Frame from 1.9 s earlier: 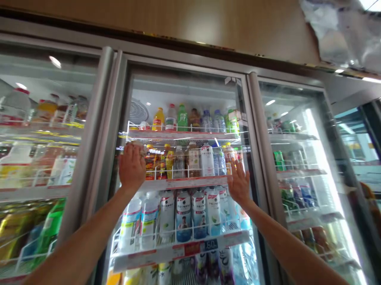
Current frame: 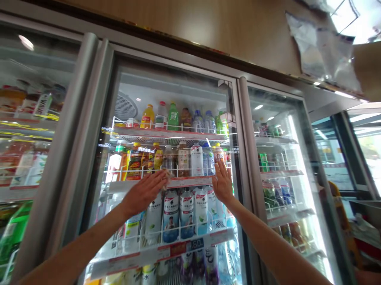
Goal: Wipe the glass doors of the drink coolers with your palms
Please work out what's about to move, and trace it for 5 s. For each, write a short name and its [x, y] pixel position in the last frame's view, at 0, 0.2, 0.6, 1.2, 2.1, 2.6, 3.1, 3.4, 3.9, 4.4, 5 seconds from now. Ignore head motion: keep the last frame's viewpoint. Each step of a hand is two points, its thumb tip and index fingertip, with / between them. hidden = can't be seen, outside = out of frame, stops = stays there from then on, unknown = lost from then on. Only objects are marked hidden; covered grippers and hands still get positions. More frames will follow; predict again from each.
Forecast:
small patterned wiping cloth: [165, 175] [116, 132] [188, 188] [185, 167] [197, 154] [203, 148] [188, 180] [144, 155] [136, 163] [173, 189] hidden
left hand: [153, 181]/[164, 173] [129, 144]/[131, 134] [177, 189]/[190, 186] [176, 174]/[185, 168] [227, 159]/[232, 152] [210, 169]/[216, 161] [181, 195]/[191, 187] [147, 179]/[158, 169] [135, 188]/[148, 177] [162, 201]/[175, 194] [198, 201]/[208, 194]
right hand: [213, 177]/[213, 164] [216, 176]/[215, 163] [221, 178]/[220, 164] [223, 171]/[222, 158] [248, 179]/[250, 165] [248, 178]/[249, 163] [217, 187]/[215, 171] [207, 184]/[206, 168] [197, 184]/[195, 169] [203, 192]/[201, 177] [223, 192]/[222, 177]

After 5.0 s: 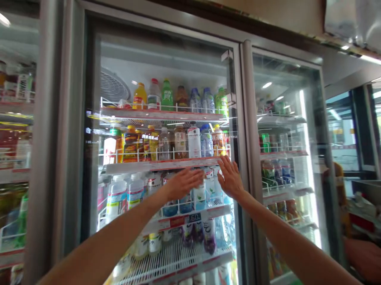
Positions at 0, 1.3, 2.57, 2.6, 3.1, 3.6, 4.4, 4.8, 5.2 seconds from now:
small patterned wiping cloth: hidden hidden hidden hidden hidden hidden [216, 173] [200, 152] [175, 136]
left hand: [193, 181]/[203, 175] [183, 205]/[193, 197] [153, 227]/[165, 217] [157, 234]/[170, 226] [194, 233]/[205, 225] [226, 236]/[235, 230] [216, 194]/[224, 185] [203, 172]/[210, 162] [178, 153]/[184, 142]
right hand: [219, 172]/[218, 158] [213, 182]/[210, 168] [202, 199]/[196, 183] [202, 201]/[196, 186] [228, 213]/[221, 197] [252, 214]/[245, 197] [241, 189]/[238, 174] [233, 178]/[231, 163] [221, 168]/[221, 153]

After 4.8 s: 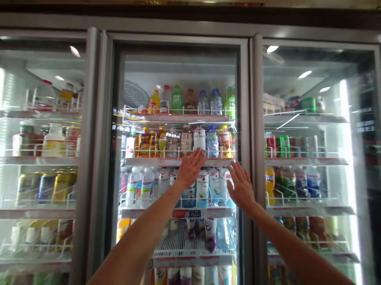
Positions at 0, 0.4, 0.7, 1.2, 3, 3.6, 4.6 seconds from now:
small patterned wiping cloth: [199, 153] [177, 137] [124, 124] [124, 122] hidden [175, 159] [172, 190]
left hand: [201, 171]/[208, 163] [179, 152]/[184, 143] [138, 131]/[134, 122] [138, 130]/[138, 121] [149, 175]/[143, 161] [149, 177]/[143, 162] [143, 197]/[138, 184]
right hand: [229, 180]/[227, 165] [217, 169]/[216, 155] [217, 167]/[218, 152] [207, 150]/[207, 136] unknown

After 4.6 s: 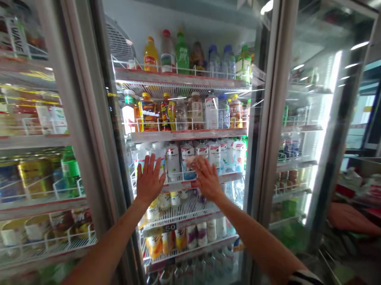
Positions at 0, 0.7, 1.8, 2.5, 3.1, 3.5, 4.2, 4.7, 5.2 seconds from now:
small patterned wiping cloth: [193, 162] [217, 153] [193, 181] [204, 182] [220, 181] [175, 198] [198, 186] [214, 178] [232, 181]
left hand: [165, 173]/[160, 159] [160, 185]/[157, 171] [158, 205]/[157, 190] [153, 216]/[153, 199] [140, 223]/[142, 205] [134, 238]/[137, 215] [125, 243]/[130, 218] [145, 226]/[154, 205] [149, 222]/[153, 203]
right hand: [200, 175]/[196, 163] [206, 171]/[209, 157] [197, 196]/[195, 182] [203, 198]/[202, 186] [202, 193]/[206, 180] [178, 217]/[172, 203] unknown

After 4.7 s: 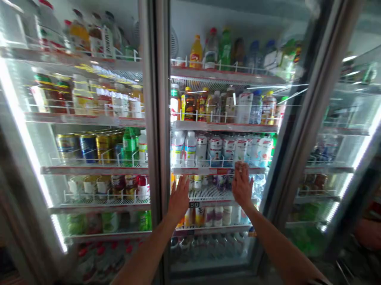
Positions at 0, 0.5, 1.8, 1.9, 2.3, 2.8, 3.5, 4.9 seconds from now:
small patterned wiping cloth: [240, 167] [257, 172] [203, 181] [214, 179] [208, 182] [214, 183] [236, 172] [255, 142]
left hand: [183, 193]/[189, 180] [185, 192]/[187, 179] [185, 194]/[188, 179] [184, 195]/[187, 180] [184, 197]/[187, 182] [185, 199]/[188, 184] [185, 201]/[187, 186] [191, 176]/[191, 164]
right hand: [234, 178]/[234, 166] [250, 182]/[250, 170] [202, 196]/[198, 184] [216, 192]/[213, 180] [209, 198]/[206, 185] [214, 196]/[211, 184] [228, 183]/[231, 171] [247, 153]/[250, 142]

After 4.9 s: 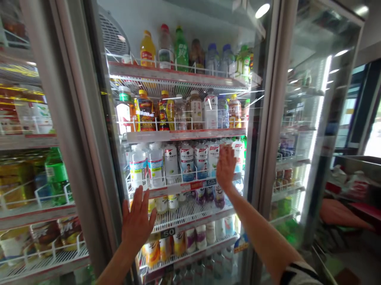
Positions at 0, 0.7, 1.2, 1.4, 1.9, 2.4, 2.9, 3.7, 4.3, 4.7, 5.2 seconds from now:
small patterned wiping cloth: [226, 150] [222, 145] [205, 144] [219, 129] [219, 123] [180, 120] [137, 119] [259, 97] [214, 71] [179, 55] [214, 65]
left hand: [153, 206]/[149, 191] [150, 183]/[139, 167] [147, 185]/[139, 168] [147, 186]/[138, 169] [145, 187]/[139, 169] [137, 181]/[131, 161] [138, 181]/[133, 162] [142, 136]/[129, 118] [143, 137]/[130, 120] [131, 141]/[129, 124] [125, 138]/[125, 118]
right hand: [219, 163]/[220, 150] [219, 157]/[215, 144] [205, 155]/[199, 142] [212, 143]/[215, 128] [214, 138]/[216, 122] [178, 137]/[175, 121] [147, 137]/[132, 123] [246, 105]/[250, 94] [210, 87]/[209, 70] [179, 76]/[174, 56] [202, 82]/[201, 65]

